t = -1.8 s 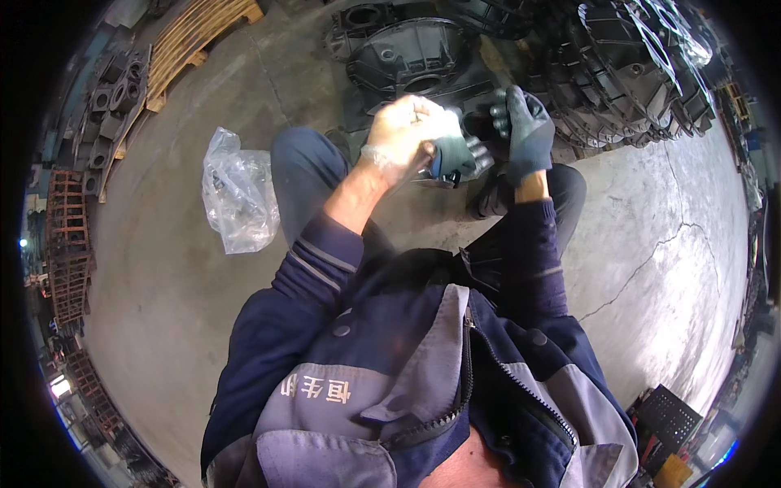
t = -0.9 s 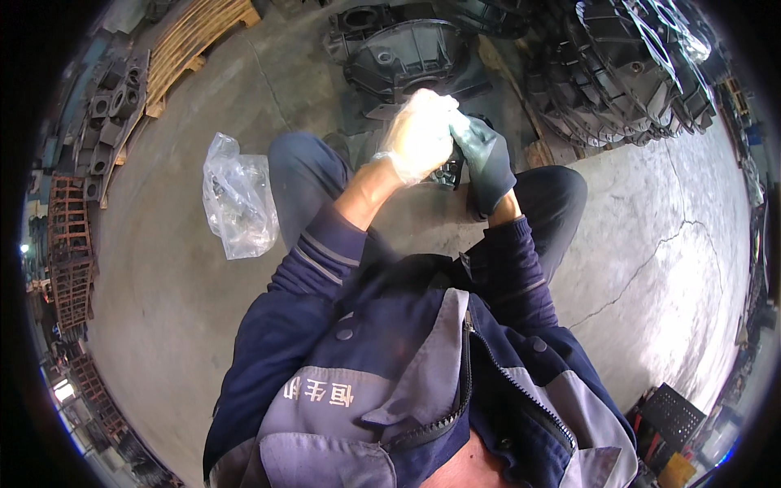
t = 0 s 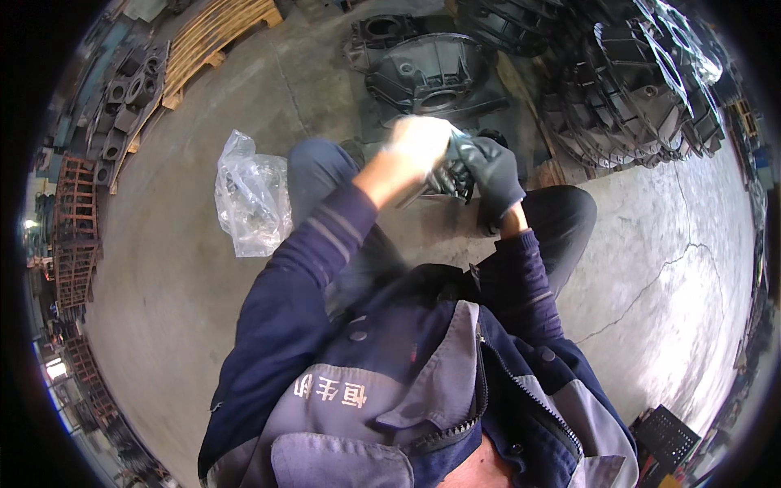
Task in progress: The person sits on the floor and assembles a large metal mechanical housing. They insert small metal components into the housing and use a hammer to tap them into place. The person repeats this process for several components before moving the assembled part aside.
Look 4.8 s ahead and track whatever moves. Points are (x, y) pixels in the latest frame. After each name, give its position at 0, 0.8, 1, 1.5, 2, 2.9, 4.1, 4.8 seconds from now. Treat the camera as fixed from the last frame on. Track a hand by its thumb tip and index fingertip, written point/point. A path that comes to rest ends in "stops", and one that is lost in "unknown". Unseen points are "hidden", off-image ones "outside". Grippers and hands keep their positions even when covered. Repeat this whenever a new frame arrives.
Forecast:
large bell-shaped metal housing: (427, 73) (427, 73) (427, 73) (427, 73) (427, 94) (435, 74) (423, 40) (423, 40)
left hand: (448, 143)/(448, 139) (462, 70)/(462, 67) (463, 68)/(463, 65) (438, 54)/(445, 42) (378, 48)/(367, 52) (388, 49)/(382, 61) (460, 61)/(467, 59) (458, 62)/(456, 50)
right hand: (463, 145)/(458, 146) (448, 149)/(442, 148) (429, 159)/(429, 155) (388, 148)/(393, 153) (468, 174)/(473, 178) (460, 186)/(465, 187) (468, 70)/(476, 53) (471, 68)/(474, 53)

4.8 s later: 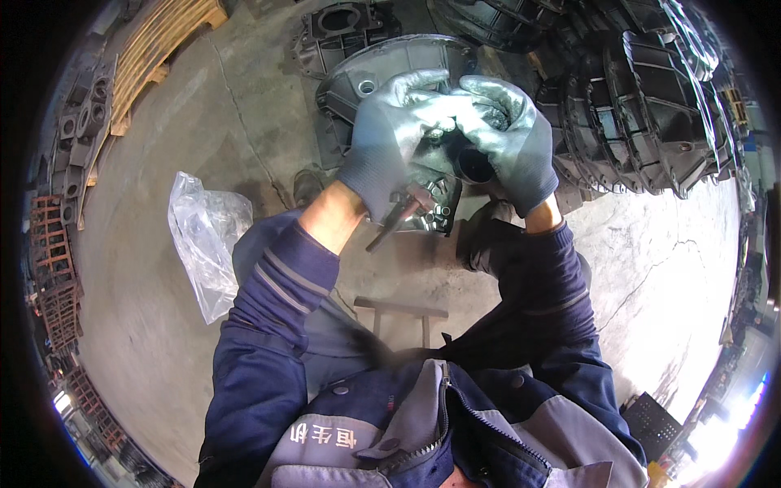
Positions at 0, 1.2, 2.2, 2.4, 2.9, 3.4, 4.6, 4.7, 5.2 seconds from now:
large bell-shaped metal housing: (386, 71) (400, 105) (399, 101) (398, 101) (406, 81) (385, 85) (378, 97) (380, 97) (404, 101)
small brass-lined metal bushing: (456, 102) (484, 163) (470, 171) (471, 170) (473, 109) (382, 78) (376, 82) stops
left hand: (443, 106)/(440, 79) (330, 50)/(326, 54) (328, 51)/(337, 60) (327, 49)/(337, 57) (352, 54)/(347, 66) (354, 53)/(354, 69) (356, 53)/(357, 68) (355, 52)/(356, 68) (352, 45)/(344, 61)
right hand: (464, 118)/(468, 88) (477, 166)/(489, 161) (468, 173)/(476, 172) (469, 174)/(477, 172) (475, 120)/(476, 102) (387, 87)/(387, 72) (375, 91)/(388, 76) (378, 91)/(386, 73) (405, 239)/(406, 246)

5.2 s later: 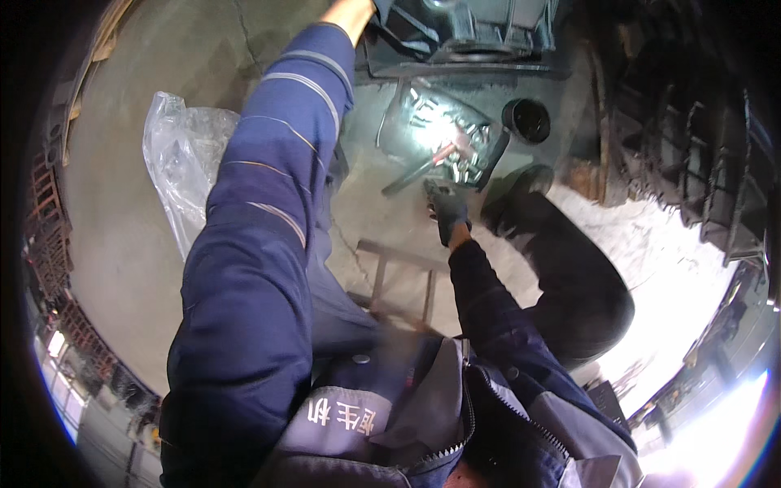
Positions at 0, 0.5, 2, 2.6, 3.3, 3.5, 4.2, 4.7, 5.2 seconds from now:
large bell-shaped metal housing: (473, 27) (483, 9) (491, 9) (457, 42) (484, 8) (489, 6) (460, 10) (496, 6) (458, 1)
red-handled hammer: (437, 159) (454, 156) outside (431, 157) (432, 168) stops
right hand: (428, 183)/(427, 190) (426, 170)/(428, 174) (530, 67)/(553, 69) (424, 191)/(417, 202) (475, 128)/(481, 126) (481, 136)/(485, 139) outside (468, 52)/(484, 19) outside

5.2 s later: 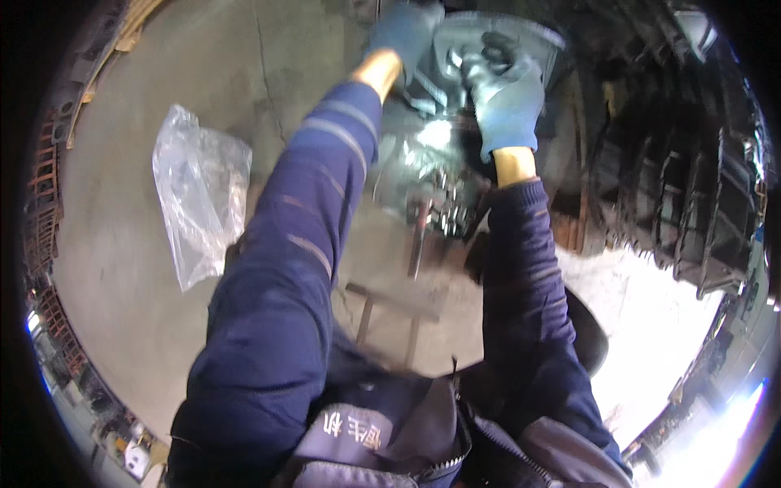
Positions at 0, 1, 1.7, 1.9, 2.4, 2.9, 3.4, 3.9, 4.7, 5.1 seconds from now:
large bell-shaped metal housing: (461, 63) (489, 68) (493, 69) (480, 82) (480, 84) (484, 84) (482, 82) (484, 77) (496, 73) (490, 74)
red-handled hammer: (421, 224) (610, 95) hidden (499, 67) (504, 75) (513, 79) (515, 77) (568, 71) hidden (539, 60)
left hand: (437, 6)/(418, 20) (437, 10)/(423, 25) (444, 10)/(430, 26) stops
right hand: (474, 65)/(489, 53) (567, 192)/(561, 179) (670, 92)/(665, 102) (520, 144)/(541, 140) (532, 145)/(549, 141) (531, 145)/(547, 144) (547, 125)/(557, 116) (551, 127)/(563, 127) (655, 97)/(670, 103) (565, 140)/(580, 143)

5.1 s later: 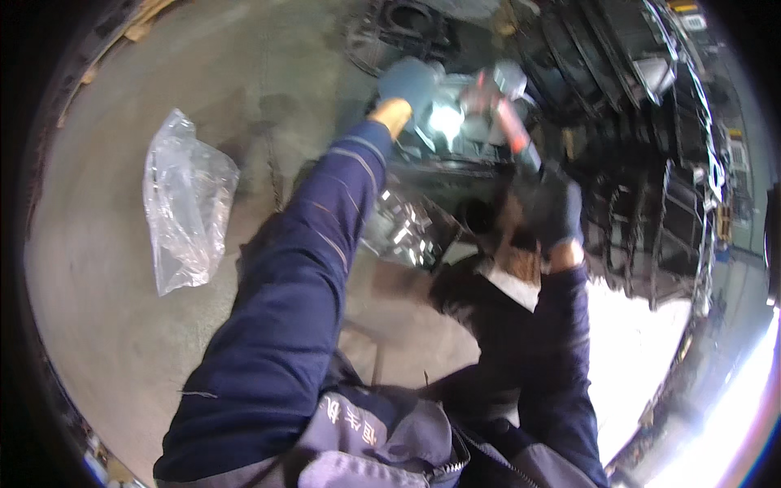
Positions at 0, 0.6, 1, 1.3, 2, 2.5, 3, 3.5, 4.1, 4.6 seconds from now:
large bell-shaped metal housing: (464, 122) (467, 123) (477, 129) (469, 126) (468, 128) (483, 125) (459, 127) (470, 125) stops
red-handled hammer: (506, 112) (535, 88) (471, 134) (720, 115) (408, 237) (399, 253) stops
left hand: (431, 63)/(419, 75) (433, 69)/(423, 80) (439, 71)/(426, 79) (437, 69)/(422, 79) (443, 46)/(419, 51) (405, 80)/(398, 78) (397, 75)/(385, 83) (422, 64)/(407, 73) (434, 64)/(416, 74) (480, 69)/(439, 73)
right hand: (524, 179)/(536, 181) (555, 163)/(563, 167) (496, 189)/(504, 190) (619, 129)/(620, 138) (389, 261)/(392, 271) (440, 132)/(464, 114) (440, 206)/(449, 204) (459, 164)/(447, 156) (472, 163)/(457, 154) (493, 167)/(459, 152)

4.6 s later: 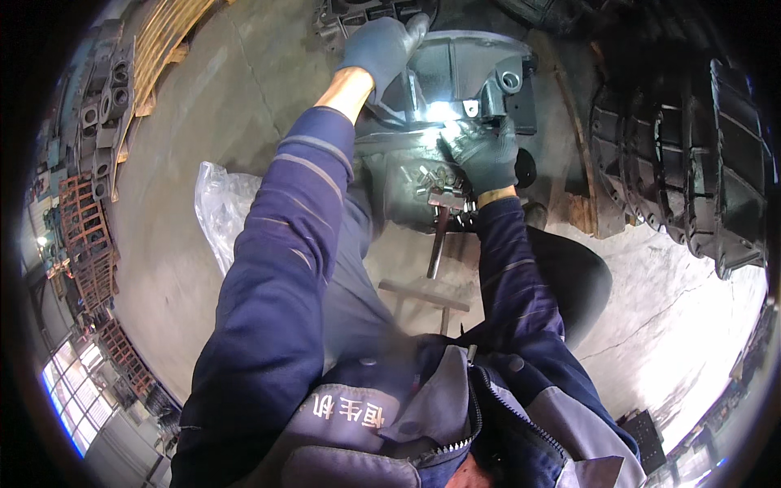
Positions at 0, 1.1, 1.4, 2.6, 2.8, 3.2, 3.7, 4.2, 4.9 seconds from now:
large bell-shaped metal housing: (451, 81) (450, 84) (452, 86) (386, 153) (386, 153) (386, 153) (386, 153) (386, 153) (436, 105)
small brass-lined metal bushing: hidden hidden hidden (524, 129) (524, 136) (539, 150) (528, 138) (527, 146) (533, 170)
left hand: (423, 20)/(395, 40) (399, 24)/(371, 38) (400, 27)/(375, 45) (505, 132)/(527, 125) (506, 141)/(525, 130) (516, 141)/(528, 113) (500, 142)/(517, 138) (507, 146)/(513, 115) (445, 21)/(401, 40)
right hand: (504, 114)/(463, 108) (458, 184)/(463, 184) (468, 184)/(471, 183) (515, 153)/(536, 112) (516, 156)/(534, 117) (527, 152)/(532, 121) (532, 148)/(533, 119) (528, 157)/(525, 124) (527, 174)/(536, 169)

